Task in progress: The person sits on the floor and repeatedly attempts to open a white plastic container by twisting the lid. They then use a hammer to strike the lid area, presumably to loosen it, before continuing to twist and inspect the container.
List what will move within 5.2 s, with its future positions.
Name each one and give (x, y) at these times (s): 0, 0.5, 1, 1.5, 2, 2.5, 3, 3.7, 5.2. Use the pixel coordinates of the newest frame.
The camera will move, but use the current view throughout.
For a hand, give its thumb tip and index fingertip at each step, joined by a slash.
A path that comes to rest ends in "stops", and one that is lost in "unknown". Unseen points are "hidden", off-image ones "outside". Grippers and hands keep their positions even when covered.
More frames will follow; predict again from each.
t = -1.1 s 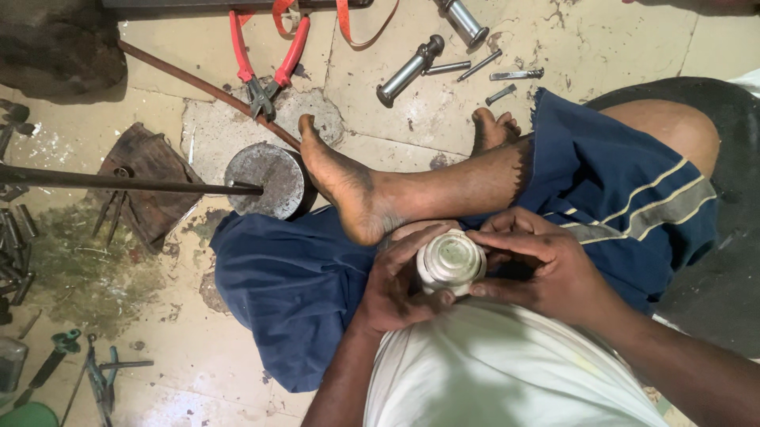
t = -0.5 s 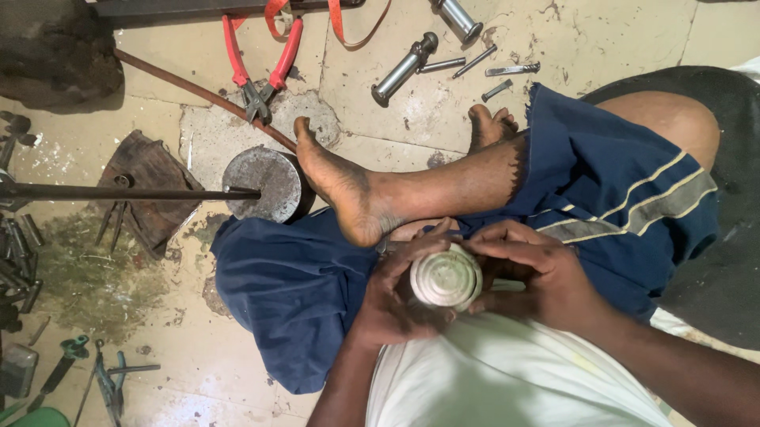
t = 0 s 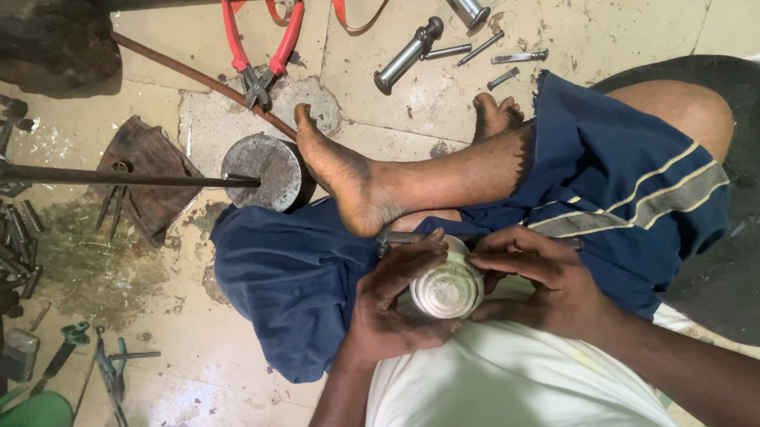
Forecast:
white container with round ridged lid: (448, 285) (446, 285) (451, 279) (462, 270) (462, 270) (453, 260) (450, 265) (452, 272) (464, 275)
left hand: (458, 325)/(441, 255) (458, 326)/(440, 257) (460, 325)/(440, 249) (471, 315)/(453, 237) (472, 316)/(450, 234) (455, 299)/(441, 229) (456, 305)/(440, 234) (457, 314)/(442, 239) (471, 320)/(449, 240)
right hand: (482, 320)/(472, 262) (479, 317)/(470, 261) (490, 311)/(476, 255) (487, 304)/(472, 240) (489, 306)/(472, 243) (492, 294)/(474, 235) (486, 297)/(472, 239) (491, 303)/(481, 252) (504, 302)/(496, 253)

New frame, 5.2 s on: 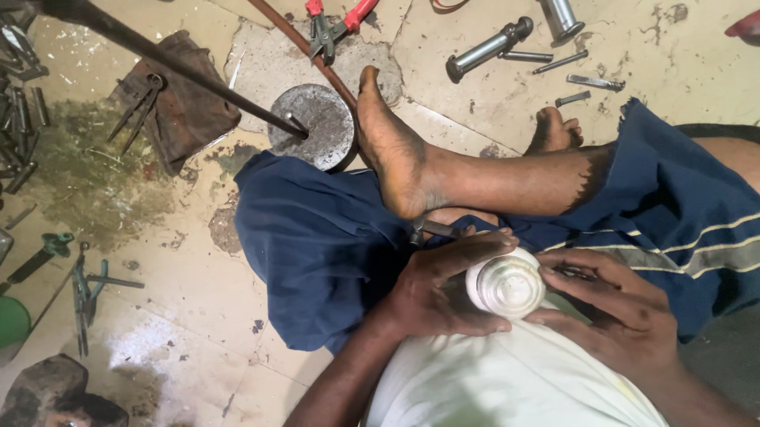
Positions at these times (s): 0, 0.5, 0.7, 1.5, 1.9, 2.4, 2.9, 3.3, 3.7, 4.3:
right hand: (537, 322)/(546, 271) (534, 322)/(545, 268) (530, 324)/(538, 274) (531, 325)/(537, 275) (535, 325)/(537, 279) (529, 326)/(538, 277) (530, 326)/(537, 277) (527, 327)/(536, 266) (516, 325)/(535, 254) (515, 319)/(539, 248)

